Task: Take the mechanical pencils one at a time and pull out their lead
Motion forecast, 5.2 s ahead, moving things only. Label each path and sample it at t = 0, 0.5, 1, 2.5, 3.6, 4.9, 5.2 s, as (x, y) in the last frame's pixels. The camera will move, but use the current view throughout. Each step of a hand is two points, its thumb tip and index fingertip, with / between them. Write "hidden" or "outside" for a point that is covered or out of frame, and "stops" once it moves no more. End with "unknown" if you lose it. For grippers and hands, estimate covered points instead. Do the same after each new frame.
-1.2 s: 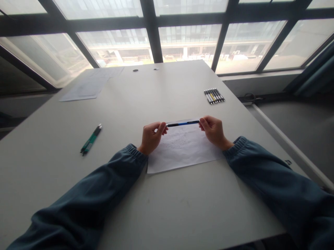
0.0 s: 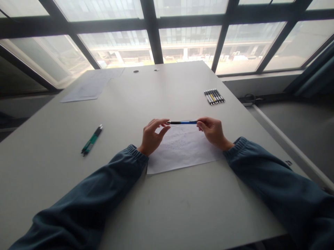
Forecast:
left hand: (171, 127)/(169, 121) (170, 126)/(169, 126) (170, 128)/(171, 129) (172, 129)/(170, 122) (170, 128)/(171, 125) (172, 129)/(169, 122) (171, 127)/(172, 122)

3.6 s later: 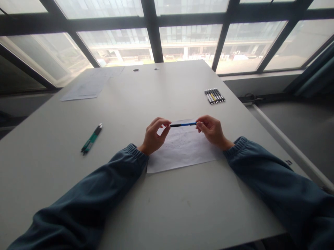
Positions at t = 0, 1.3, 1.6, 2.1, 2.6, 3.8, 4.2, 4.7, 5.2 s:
left hand: (170, 127)/(171, 125) (172, 128)/(169, 121) (171, 126)/(172, 121) (169, 126)/(173, 125) (173, 128)/(173, 126) (175, 131)/(175, 131) (176, 134)/(177, 135) (176, 136)/(177, 136) (176, 133)/(176, 133)
right hand: (196, 124)/(196, 122) (196, 124)/(194, 122) (196, 124)/(194, 123) (195, 125)/(193, 124) (197, 123)/(194, 122) (198, 121)/(196, 117) (195, 125)/(195, 123) (196, 125)/(195, 124) (189, 133)/(189, 133)

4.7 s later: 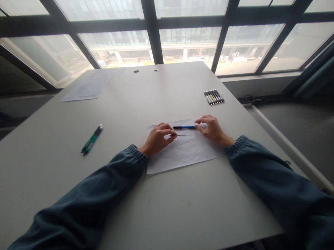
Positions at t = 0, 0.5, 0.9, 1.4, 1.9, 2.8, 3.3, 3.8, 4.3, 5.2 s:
left hand: (177, 136)/(177, 136) (177, 134)/(177, 134) (175, 133)/(176, 133) (175, 134)/(175, 135) (176, 133)/(176, 131) (177, 137)/(177, 135) (177, 137)/(176, 138) (176, 133)/(175, 133) (174, 131)/(174, 130) (175, 130)/(175, 128)
right hand: (196, 126)/(195, 124) (189, 133)/(189, 134) (195, 129)/(196, 132) (195, 129)/(196, 132) (194, 131)/(195, 134) (199, 121)/(200, 128) (198, 122)/(200, 129) (197, 123)/(199, 130) (193, 131)/(194, 134) (193, 129)/(193, 132)

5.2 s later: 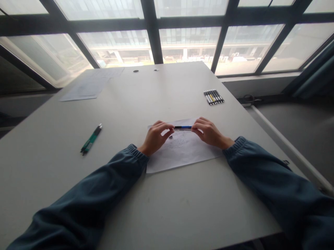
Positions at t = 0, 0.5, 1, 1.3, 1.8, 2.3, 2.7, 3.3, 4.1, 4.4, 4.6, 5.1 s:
blue mechanical pencil with black grip: (186, 127) (186, 127) (186, 127) (186, 127) (186, 127) (186, 127) (186, 127) (186, 127) (188, 128) (189, 128) (194, 123) (200, 117)
thin pencil lead refill: (184, 130) (183, 132) (182, 134) (183, 133) (188, 123) (183, 127) (182, 130) (181, 133) (179, 126) (179, 125) (176, 122) (175, 121)
left hand: (174, 131)/(175, 128) (176, 133)/(176, 131) (178, 135)/(179, 133) (178, 135)/(176, 128) (173, 136)/(171, 135) (173, 130)/(172, 128) (175, 131)/(174, 130) (176, 135)/(178, 134) (171, 128)/(172, 129) (171, 128)/(172, 129) (168, 126)/(168, 127) (166, 125)/(167, 126)
right hand: (193, 129)/(193, 132) (191, 131)/(191, 134) (187, 136)/(187, 137) (189, 134)/(188, 136) (193, 126)/(192, 129) (192, 127)/(190, 130) (190, 130)/(189, 133) (188, 134)/(187, 137) (191, 129)/(190, 129) (192, 129)/(190, 128) (198, 123)/(195, 124) (203, 118)/(201, 118)

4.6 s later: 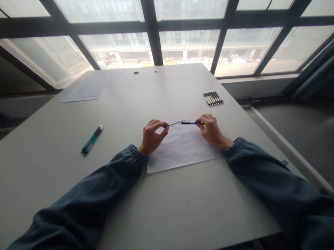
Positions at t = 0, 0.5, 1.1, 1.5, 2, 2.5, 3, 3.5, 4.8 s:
blue mechanical pencil with black grip: (194, 124) (200, 117) (194, 121) (190, 125) (187, 127) (187, 127) (187, 128) stops
left hand: (168, 127)/(169, 127) (167, 126)/(167, 126) (169, 127)/(170, 128) (171, 129)/(172, 130) (173, 130)/(174, 131) (175, 131)/(173, 129) (175, 131)/(175, 128) (175, 132)/(176, 129) (170, 127)/(168, 136)
right hand: (197, 124)/(195, 124) (203, 118)/(201, 118) (199, 121)/(196, 122) (195, 125)/(193, 126) (193, 127)/(191, 129) (193, 127)/(191, 128) (192, 128)/(191, 128) (192, 129)/(191, 129) (190, 132)/(188, 132)

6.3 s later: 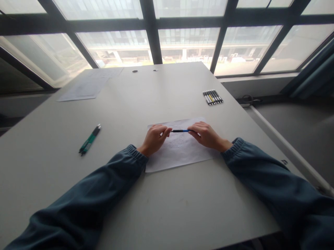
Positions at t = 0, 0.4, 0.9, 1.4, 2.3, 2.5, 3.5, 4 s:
blue mechanical pencil with black grip: (185, 131) (186, 130) (186, 130) (186, 131) (185, 131) (185, 131) (178, 124) (177, 124)
left hand: (172, 128)/(167, 138) (174, 130)/(172, 132) (172, 128)/(172, 129) (173, 130)/(170, 136) (172, 130)/(170, 136) (173, 130)/(171, 134) (164, 123)/(164, 123) (163, 122)/(162, 122)
right hand: (189, 132)/(187, 133) (189, 132)/(188, 132) (189, 132)/(188, 132) (189, 133)/(187, 133) (189, 133)/(187, 133) (189, 133)/(187, 133) (195, 123)/(192, 124) (193, 126)/(191, 128)

